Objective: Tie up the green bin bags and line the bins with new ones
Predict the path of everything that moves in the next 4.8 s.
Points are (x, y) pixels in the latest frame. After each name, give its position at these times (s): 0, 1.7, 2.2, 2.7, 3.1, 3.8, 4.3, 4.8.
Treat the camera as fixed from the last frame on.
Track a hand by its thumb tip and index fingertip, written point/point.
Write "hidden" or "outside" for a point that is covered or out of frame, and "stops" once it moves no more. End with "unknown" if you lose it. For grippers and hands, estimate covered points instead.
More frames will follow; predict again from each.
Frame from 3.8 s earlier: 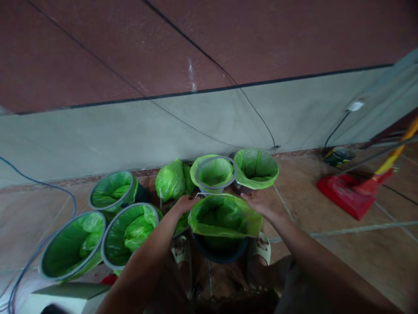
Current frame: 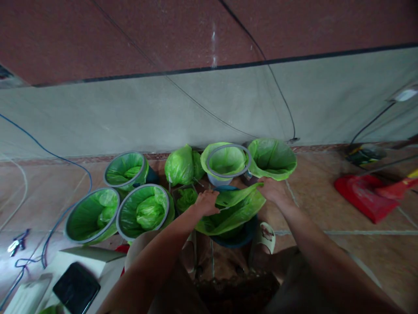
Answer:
green drawstring bin bag: (232, 210) (233, 205) (227, 203) (227, 201) (232, 208) (236, 214) (234, 217) (230, 213)
left hand: (220, 213)/(220, 196) (228, 183)/(222, 189) (221, 181)/(218, 188) (216, 177)/(218, 180) (228, 170)/(227, 172) (248, 182)/(250, 189) (247, 201)/(248, 209) (242, 190)/(243, 197)
right hand: (260, 187)/(257, 185) (260, 180)/(260, 173) (248, 222)/(241, 220) (243, 207)/(241, 211) (254, 179)/(250, 182) (261, 161)/(255, 175) (255, 167)/(248, 167) (244, 176)/(244, 180)

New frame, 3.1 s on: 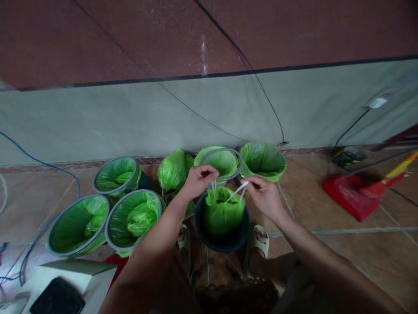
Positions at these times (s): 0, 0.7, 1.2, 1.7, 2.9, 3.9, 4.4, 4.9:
green drawstring bin bag: (223, 212) (228, 218) (226, 221) (223, 218) (223, 219) (225, 220) stops
left hand: (219, 175)/(218, 177) (239, 186)/(242, 192) (239, 205)/(240, 212) (234, 194)/(235, 200) (230, 195)/(235, 197) (230, 192)/(236, 195) (230, 194)/(234, 196) (234, 199)/(236, 203)
right hand: (244, 183)/(241, 185) (249, 165)/(245, 179) (245, 171)/(239, 171) (235, 180)/(235, 184) (231, 196)/(229, 197) (255, 181)/(251, 182) (231, 196)/(238, 202) (234, 198)/(238, 200)

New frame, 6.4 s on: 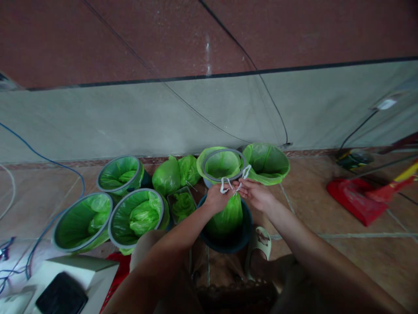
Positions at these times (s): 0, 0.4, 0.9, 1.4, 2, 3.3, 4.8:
left hand: (234, 190)/(235, 193) (231, 182)/(231, 186) (234, 191)/(230, 194) (235, 196)/(234, 200) (230, 197)/(234, 198) (230, 185)/(230, 190) (225, 188)/(228, 187)
right hand: (239, 181)/(240, 181) (239, 183)/(240, 180) (231, 187)/(228, 180) (232, 188)/(226, 183) (234, 187)/(228, 181) (225, 196)/(224, 190) unknown

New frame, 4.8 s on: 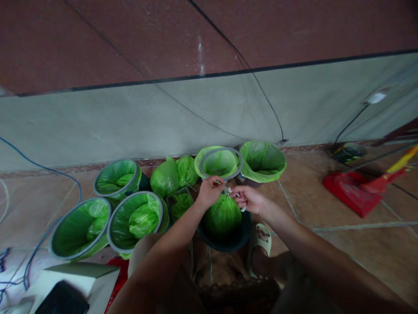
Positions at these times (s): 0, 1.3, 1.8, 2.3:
left hand: (223, 187)/(226, 186) (223, 190)/(226, 192) (219, 197)/(222, 196) (221, 202)/(221, 200)

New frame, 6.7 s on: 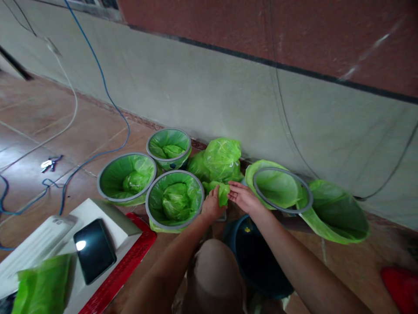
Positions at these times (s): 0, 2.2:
left hand: (224, 207)/(218, 187) (229, 203)/(232, 204)

